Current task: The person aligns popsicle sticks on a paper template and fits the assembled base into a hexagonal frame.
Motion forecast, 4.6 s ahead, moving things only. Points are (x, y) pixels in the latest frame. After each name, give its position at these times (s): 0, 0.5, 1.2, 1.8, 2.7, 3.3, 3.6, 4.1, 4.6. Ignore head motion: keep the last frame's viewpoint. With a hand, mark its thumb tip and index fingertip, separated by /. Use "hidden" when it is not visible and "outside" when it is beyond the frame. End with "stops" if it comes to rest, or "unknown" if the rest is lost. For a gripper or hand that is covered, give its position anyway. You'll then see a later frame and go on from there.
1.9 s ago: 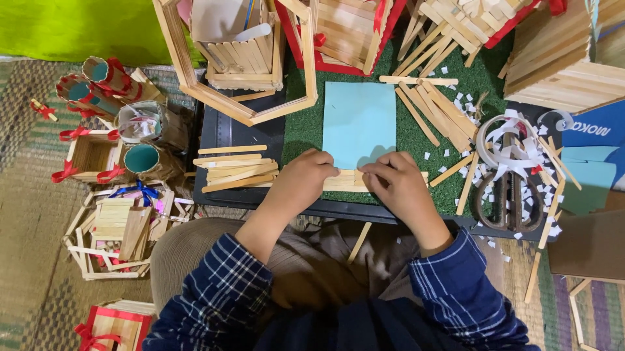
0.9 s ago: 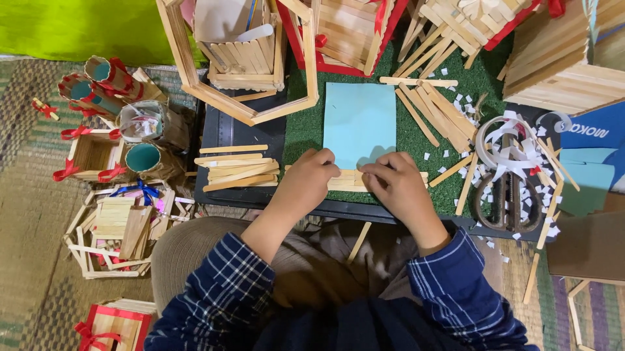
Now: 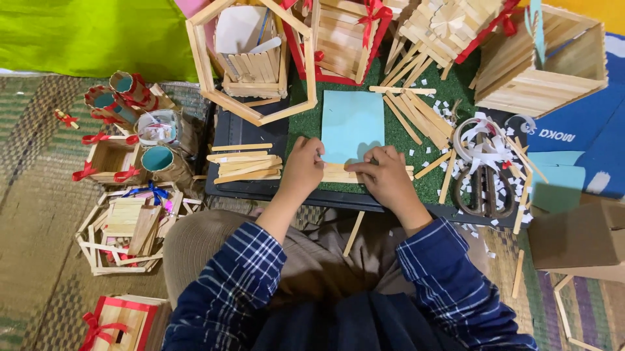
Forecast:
light blue paper with attached popsicle sticks: (353, 132) (353, 132) (353, 132) (353, 132) (357, 131) (369, 144) (384, 137) (410, 99) (457, 95)
hexagonal popsicle stick frame: (254, 57) (254, 57) (254, 57) (254, 57) (254, 57) (254, 57) (251, 51) (257, 49) (262, 45)
left hand: (320, 160)/(320, 156) (313, 162)/(320, 159) (311, 162)/(320, 166) (314, 161)/(325, 165) (314, 161)/(325, 145) (239, 117)/(225, 106) (221, 103)/(188, 101) (228, 97)/(204, 85) (239, 130)/(192, 104)
right hand: (362, 171)/(350, 170) (362, 170)/(349, 171) (360, 171)/(349, 169) (388, 149)/(393, 133) (385, 148)/(396, 120) (397, 164)/(400, 145) (409, 163)/(409, 148) (426, 139)/(426, 132) (467, 142)/(470, 121)

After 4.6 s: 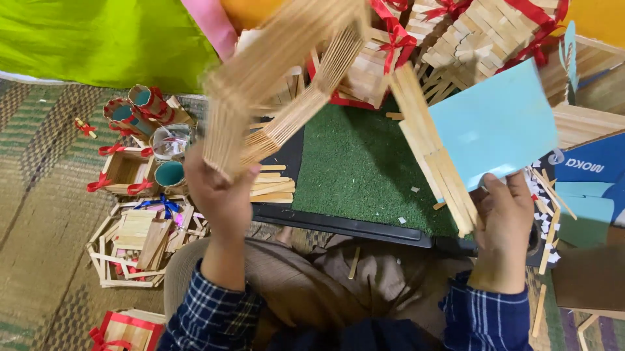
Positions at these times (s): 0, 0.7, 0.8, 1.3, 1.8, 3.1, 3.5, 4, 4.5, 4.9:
light blue paper with attached popsicle sticks: (483, 132) (388, 162) (391, 163) (402, 159) (500, 130) (460, 245) (405, 237) (396, 173) (422, 195) (423, 194)
hexagonal popsicle stick frame: (285, 83) (412, 154) (412, 158) (417, 170) (378, 140) (380, 169) stops
left hand: (258, 164)/(214, 140) (361, 211)/(364, 232) (360, 209)/(368, 233) (365, 220)/(366, 235) (335, 204)/(325, 202) (328, 189)/(340, 190) (338, 202)/(342, 187) (314, 158)/(312, 144) (333, 199)/(340, 177) (347, 220)/(347, 215)
right hand: (493, 180)/(497, 158) (403, 198)/(402, 179) (405, 196)/(405, 177) (422, 192)/(420, 175) (485, 176)/(498, 155) (459, 204)/(464, 195) (424, 207)/(417, 202) (414, 153)/(416, 146) (432, 171)/(432, 162) (422, 172)/(442, 134)

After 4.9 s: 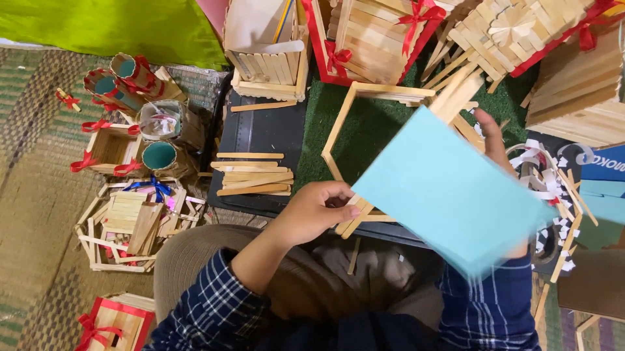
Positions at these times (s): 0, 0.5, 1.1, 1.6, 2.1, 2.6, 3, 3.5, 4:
light blue paper with attached popsicle sticks: (447, 187) (426, 130) (402, 158) (394, 156) (393, 151) (394, 149) (396, 150) (403, 153) (398, 159)
left hand: (356, 214)/(356, 206) (354, 192)/(346, 190) (320, 165)/(314, 161) (330, 167)/(327, 162) (336, 171)/(325, 161) (337, 169)/(325, 160) (336, 168)/(327, 161) (327, 169)/(327, 161) (327, 168)/(326, 161)
right hand: (447, 158)/(477, 113) (522, 146)/(486, 128) (465, 159)/(465, 144) (455, 152)/(456, 141) (452, 148)/(457, 140) (456, 145)/(462, 136) (459, 144)/(465, 134) (467, 147)/(472, 136) (460, 153)/(466, 144)

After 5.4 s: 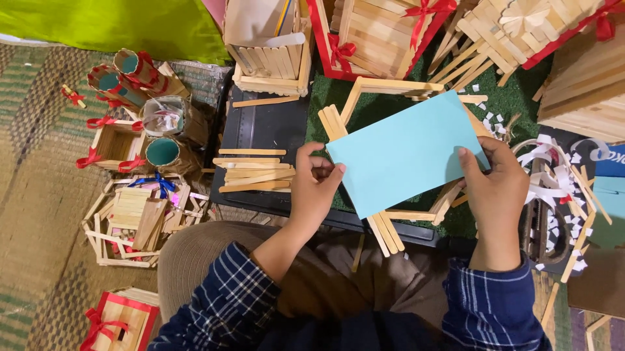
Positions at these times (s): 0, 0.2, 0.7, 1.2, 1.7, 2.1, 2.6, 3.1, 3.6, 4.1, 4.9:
light blue paper with attached popsicle sticks: (402, 155) (404, 155) (402, 153) (401, 156) (432, 132) (434, 126) (437, 126) (439, 125) (440, 125) (502, 103) (547, 94)
hexagonal popsicle stick frame: (402, 150) (402, 150) (402, 150) (402, 150) (402, 150) (402, 150) (402, 150) (402, 150) (402, 150) (406, 152) (234, 44)
left hand: (342, 170)/(323, 145) (341, 171)/(337, 148) (342, 170)/(336, 148) (341, 169)/(334, 142) (342, 170)/(328, 141) (343, 172)/(329, 143) (342, 173)/(330, 144) (342, 171)/(330, 146) (344, 171)/(322, 144) (349, 175)/(333, 147) (218, 116)/(207, 105)
right hand: (462, 154)/(475, 144) (461, 152)/(474, 144) (462, 152)/(474, 141) (467, 151)/(477, 144) (505, 127)/(510, 122) (507, 120)/(514, 110) (510, 116)/(519, 106) (512, 116)/(521, 105) (512, 118)/(520, 108) (552, 116)/(554, 105) (567, 119)/(565, 109)

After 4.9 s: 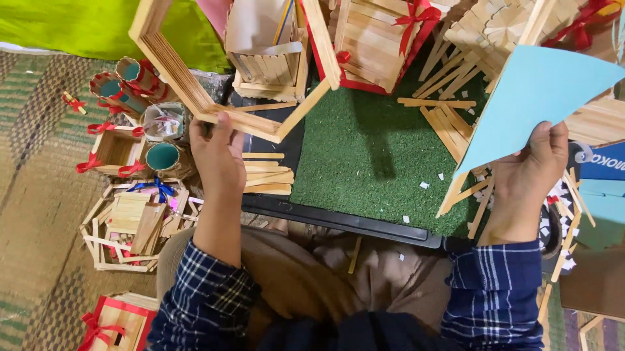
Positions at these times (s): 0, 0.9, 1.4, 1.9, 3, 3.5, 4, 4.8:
light blue paper with attached popsicle sticks: (527, 99) (505, 101) (489, 112) (473, 189) (389, 139) (382, 150) (380, 142) (376, 145)
hexagonal popsicle stick frame: (237, 51) (259, 61) (262, 64) stops
left hand: (221, 117)/(210, 108) (245, 124)/(225, 115) (244, 125)/(220, 118) (383, 199)/(404, 195) (331, 179)/(334, 172) (327, 181)/(329, 178) (367, 193)/(367, 186) (364, 188)/(363, 186)
right hand: (547, 123)/(545, 113) (539, 120)/(540, 112) (540, 121)/(543, 114) (511, 138)/(518, 130) (418, 162)/(421, 139) (412, 169)/(412, 147) (407, 164)/(411, 141) (457, 148)/(462, 141)

